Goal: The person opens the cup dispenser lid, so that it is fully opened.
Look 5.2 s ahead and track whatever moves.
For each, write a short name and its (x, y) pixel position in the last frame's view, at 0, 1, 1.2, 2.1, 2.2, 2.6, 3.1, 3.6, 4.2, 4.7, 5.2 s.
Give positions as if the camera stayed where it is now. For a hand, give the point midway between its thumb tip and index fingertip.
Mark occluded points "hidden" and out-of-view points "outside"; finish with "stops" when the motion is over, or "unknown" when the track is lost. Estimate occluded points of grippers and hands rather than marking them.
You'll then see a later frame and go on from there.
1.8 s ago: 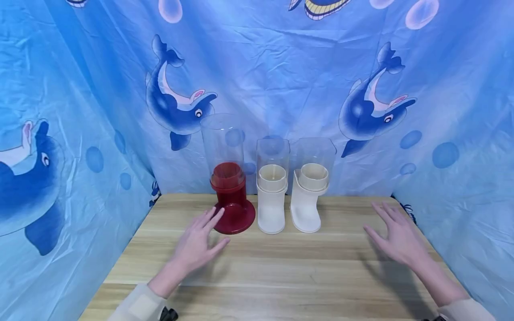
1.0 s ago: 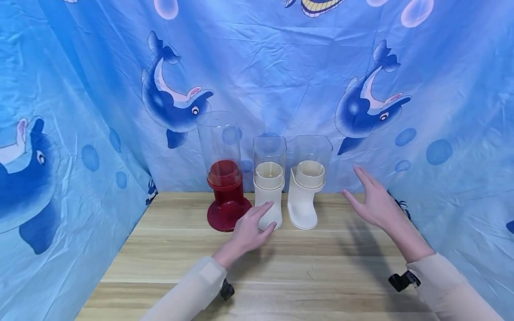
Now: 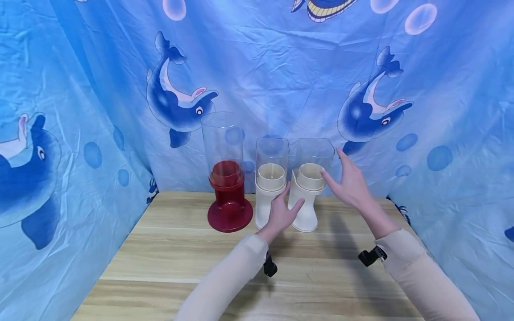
white cup dispenser base: (307, 196) (308, 197) (309, 197) (319, 215) (319, 218) (312, 229) (297, 242) (287, 249) (281, 248) stops
clear plastic dispenser lid: (312, 161) (313, 162) (314, 162) (328, 174) (329, 176) (322, 186) (306, 197) (293, 206) (286, 204) stops
left hand: (292, 190) (297, 183) (298, 183) (307, 199) (307, 202) (300, 212) (285, 223) (273, 230) (267, 230) stops
right hand: (327, 158) (313, 159) (315, 159) (330, 175) (330, 178) (324, 190) (307, 202) (295, 213) (287, 214) stops

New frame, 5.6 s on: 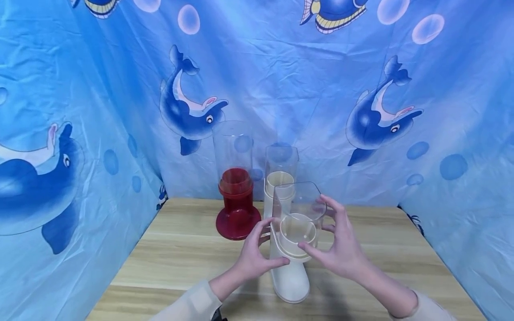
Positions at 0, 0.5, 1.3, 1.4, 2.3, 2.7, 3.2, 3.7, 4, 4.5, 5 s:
white cup dispenser base: (293, 256) (294, 256) (295, 249) (296, 249) (297, 244) stops
clear plastic dispenser lid: (300, 213) (300, 212) (301, 207) (301, 207) (304, 204) stops
left hand: (278, 240) (279, 239) (281, 234) (281, 234) (279, 234) (277, 233) (278, 232) (277, 235) (277, 236) (280, 231) (285, 225)
right hand: (307, 222) (310, 223) (311, 218) (312, 217) (311, 216) (312, 215) (311, 215) (308, 215) (307, 215) (312, 205) (295, 188)

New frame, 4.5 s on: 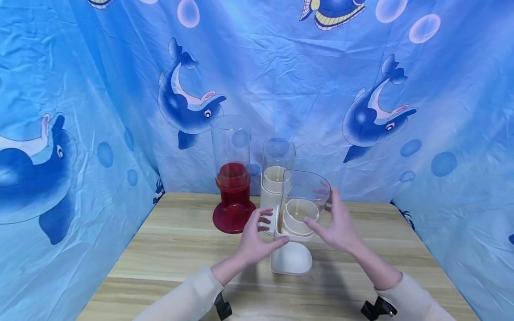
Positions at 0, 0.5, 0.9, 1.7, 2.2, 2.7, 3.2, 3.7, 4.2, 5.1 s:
left hand: (277, 225) (282, 219) (283, 220) (285, 220) (285, 221) stops
right hand: (309, 200) (293, 184) (290, 192) (293, 193) (293, 191) (295, 197) (295, 195) (305, 193) (302, 200) (307, 199)

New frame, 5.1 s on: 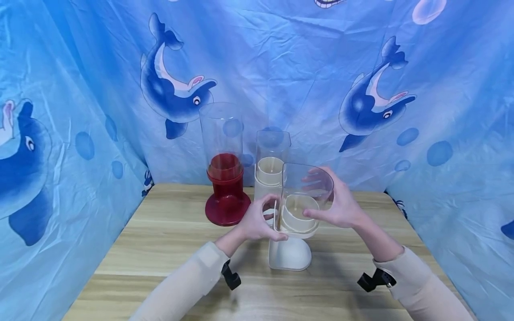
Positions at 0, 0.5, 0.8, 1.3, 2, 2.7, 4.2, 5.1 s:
clear plastic dispenser lid: (306, 193) (306, 195) (307, 194) (308, 193) (310, 192) (309, 191) (310, 189) (309, 183)
right hand: (302, 193) (303, 195) (302, 192) (305, 192) (306, 193) (306, 191) (295, 183) (290, 181)

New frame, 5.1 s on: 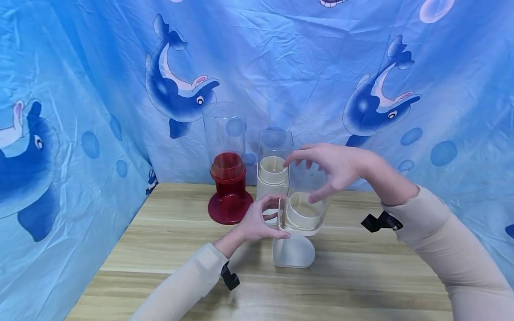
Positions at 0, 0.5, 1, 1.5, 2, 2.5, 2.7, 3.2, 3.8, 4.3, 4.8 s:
clear plastic dispenser lid: (311, 185) (326, 170) (359, 162) (363, 174) (358, 185) (349, 191) (348, 192) (348, 201) stops
right hand: (292, 182) (308, 157) (343, 137) (355, 150) (351, 166) (346, 174) (344, 177) (342, 181) (342, 184) (346, 182) (350, 185)

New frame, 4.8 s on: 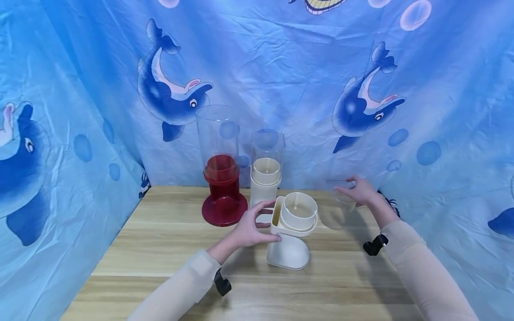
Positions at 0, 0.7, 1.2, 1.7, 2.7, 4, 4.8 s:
white cup dispenser base: (292, 230) (298, 229) (299, 230) (300, 230) (299, 228) (307, 203) (306, 190)
left hand: (275, 220) (276, 220) (279, 211) (301, 214) (300, 206) (314, 179) (311, 167)

